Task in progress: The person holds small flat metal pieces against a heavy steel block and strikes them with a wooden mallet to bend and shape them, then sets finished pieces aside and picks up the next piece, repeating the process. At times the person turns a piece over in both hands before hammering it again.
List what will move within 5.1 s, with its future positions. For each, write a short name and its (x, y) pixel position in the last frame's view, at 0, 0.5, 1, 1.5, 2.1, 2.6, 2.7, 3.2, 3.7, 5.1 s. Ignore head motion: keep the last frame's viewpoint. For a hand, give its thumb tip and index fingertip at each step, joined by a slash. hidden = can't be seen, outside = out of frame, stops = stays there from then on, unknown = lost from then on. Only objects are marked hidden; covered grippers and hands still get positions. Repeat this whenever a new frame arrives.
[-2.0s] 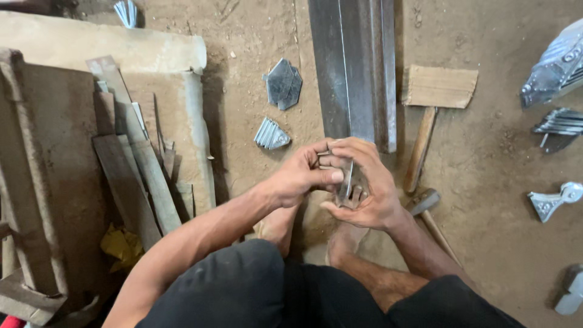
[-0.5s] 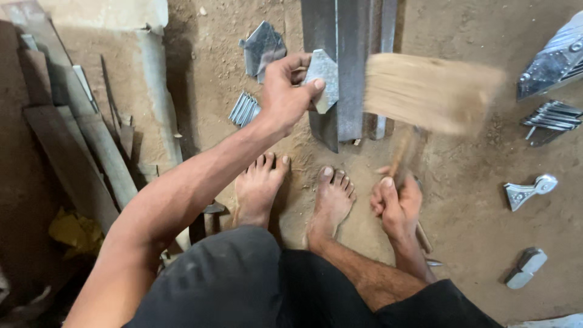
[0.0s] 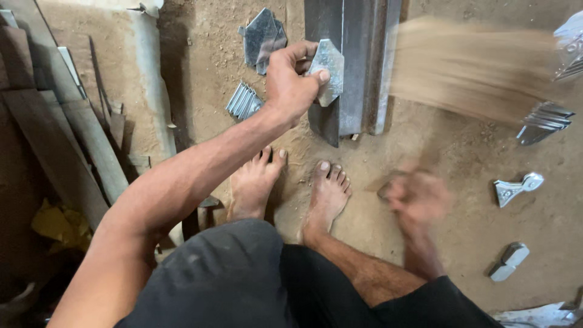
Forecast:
wooden mallet: (469, 75) (484, 90) (444, 86) (499, 72) (400, 83) (582, 105) outside (542, 118) (445, 80) (563, 265)
small flat metal piece: (327, 72) (327, 71) (328, 71) (327, 72) (326, 73) (326, 72) (326, 73) (326, 73) (327, 69) (331, 59)
left hand: (326, 74)/(328, 51) (325, 72)/(326, 52) (327, 72)/(329, 51) (327, 72)/(326, 51) (327, 74)/(326, 56) (329, 70)/(329, 60) (329, 72)/(328, 61) (329, 72)/(325, 64) (336, 65)/(332, 52) (324, 52)/(326, 40)
right hand: (397, 200)/(409, 186) (403, 159)/(397, 164) (400, 157)/(402, 161) (418, 166)/(412, 171) (384, 152)/(387, 166) (463, 175)/(433, 174) (531, 228)/(483, 212) (408, 157)/(390, 164) (403, 149)/(401, 159) (438, 218)/(426, 204)

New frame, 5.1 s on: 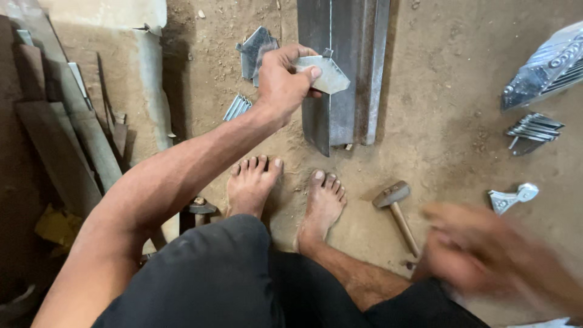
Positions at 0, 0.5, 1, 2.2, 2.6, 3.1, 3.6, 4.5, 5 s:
wooden mallet: (551, 278) (555, 266) (487, 80) (410, 111) (408, 109) (488, 56) (565, 147) (472, 88) outside
small flat metal piece: (324, 74) (325, 74) (322, 73) (351, 138) (329, 78) stops
left hand: (317, 68)/(320, 56) (320, 68)/(321, 57) (321, 70)/(322, 58) (347, 149)/(354, 120) (321, 80)/(324, 81) (320, 81)/(325, 78) (322, 82)/(322, 81) (321, 81)/(320, 78) (324, 78)/(321, 71)
right hand: (431, 229)/(421, 215) (438, 196)/(437, 189) (393, 166)/(398, 158) (353, 156)/(358, 150) (399, 157)/(423, 149) (443, 190)/(437, 176) (455, 187)/(452, 174) (386, 155)/(391, 156) (501, 187)/(484, 184)

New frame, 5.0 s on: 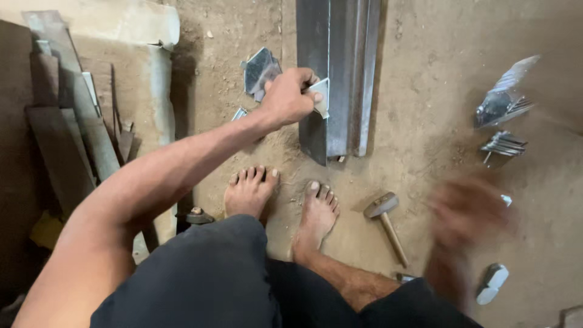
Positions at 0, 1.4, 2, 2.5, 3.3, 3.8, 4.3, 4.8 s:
wooden mallet: (551, 118) (513, 103) (416, 122) (416, 121) (415, 124) (415, 124) (412, 126) (375, 107)
small flat metal piece: (320, 96) (312, 89) (225, 110) hidden hidden hidden hidden hidden
small flat metal piece: (267, 75) (267, 75) (267, 75) (262, 69) (321, 172) (330, 181) (292, 96) (310, 104)
left hand: (318, 97)/(315, 91) (312, 88)/(307, 82) (241, 121)/(222, 98) (258, 79)/(245, 47) (321, 183)/(332, 156) (319, 176)/(331, 162) (291, 96)/(289, 78) (307, 107)/(310, 87)
right hand: (474, 194)/(460, 192) (404, 168)/(385, 173) (382, 180)/(385, 191) (381, 179)/(399, 176) (301, 190)/(323, 146) (306, 201)/(326, 149) (381, 181)/(398, 178) (364, 181)/(348, 180)

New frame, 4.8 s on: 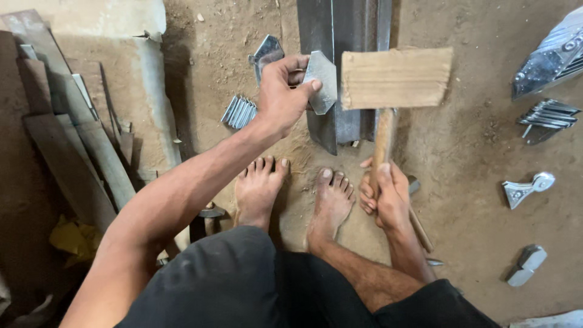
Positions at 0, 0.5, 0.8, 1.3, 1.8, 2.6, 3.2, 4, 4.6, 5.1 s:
wooden mallet: (396, 79) (536, 101) (428, 83) (561, 219) (401, 80) (483, 74) (462, 84) (433, 80) (441, 94) (433, 89)
small flat metal piece: (321, 82) (325, 81) (325, 81) (326, 81) (323, 81) (324, 81) (323, 80) (322, 81) (352, 153) (322, 66)
left hand: (318, 85)/(320, 63) (322, 82)/(324, 60) (323, 81)/(325, 60) (323, 82)/(325, 60) (323, 82)/(324, 62) (327, 78)/(328, 64) (327, 80)/(325, 67) (326, 83)/(322, 70) (344, 153)/(349, 133) (315, 65)/(318, 48)
right hand: (385, 165)/(368, 165) (425, 193)/(447, 187) (405, 169)/(404, 171) (416, 182)/(426, 175) (399, 166)/(401, 165) (419, 165)/(411, 170) (421, 173)/(402, 180) (393, 157)/(385, 167) (345, 170)/(350, 160) (403, 157)/(423, 146)

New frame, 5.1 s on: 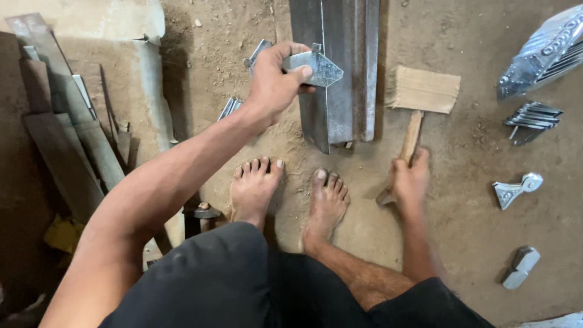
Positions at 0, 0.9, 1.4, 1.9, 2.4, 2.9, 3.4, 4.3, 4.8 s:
wooden mallet: (424, 90) (547, 92) (557, 200) (408, 79) (396, 101) (396, 101) (435, 61) (463, 41) (557, 134)
small flat metal piece: (316, 68) (318, 67) (316, 69) (314, 69) (351, 161) (319, 76) stops
left hand: (309, 67)/(311, 51) (315, 65)/(318, 50) (317, 66)/(319, 50) (317, 67)/(319, 52) (335, 167)/(357, 141) (312, 82)/(318, 79) (315, 79)/(318, 77) (313, 81)/(314, 79) (318, 80)/(318, 76)
right hand: (397, 158)/(416, 147) (446, 182)/(433, 177) (440, 181)/(424, 169) (392, 163)/(397, 162) (347, 174)/(351, 162) (393, 149)/(408, 144) (402, 166)/(400, 163) (409, 154)/(405, 156) (415, 156)/(404, 158)

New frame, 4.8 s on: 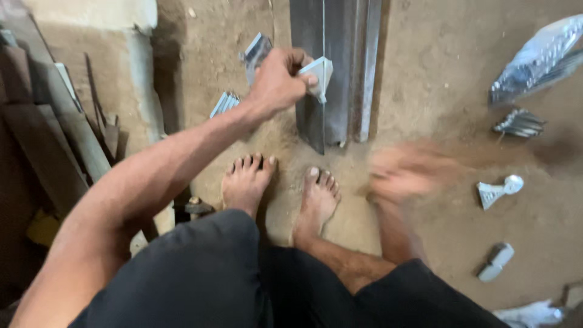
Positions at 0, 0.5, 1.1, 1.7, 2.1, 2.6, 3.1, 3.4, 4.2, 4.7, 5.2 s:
wooden mallet: (542, 146) (401, 68) (548, 248) (396, 56) (412, 96) (412, 98) (409, 104) (409, 104) (409, 104) (431, 93) (381, 80)
small flat metal piece: (318, 77) (315, 75) (309, 68) (307, 66) (212, 94) hidden hidden hidden hidden hidden hidden
small flat metal piece: (257, 53) (257, 53) (257, 53) (257, 53) (257, 53) (259, 56) (312, 145) (322, 170) (283, 66) (294, 69) (310, 78)
left hand: (314, 78)/(314, 74) (315, 76)/(314, 69) (306, 67)/(298, 63) (305, 64)/(297, 59) (238, 111)/(205, 77) (255, 60)/(241, 29) (307, 142)/(312, 119) (313, 174)/(332, 142) (283, 72)/(292, 60) (287, 66)/(288, 45) (308, 76)/(312, 57)
right hand: (406, 158)/(396, 159) (404, 157)/(401, 167) (470, 219)/(434, 215) (388, 140)/(367, 159) (387, 165)/(400, 166) (386, 161)/(403, 159) (316, 190)/(356, 134) (296, 187)/(322, 136) (367, 154)/(405, 130) (395, 173)/(408, 169) (370, 162)/(350, 165)

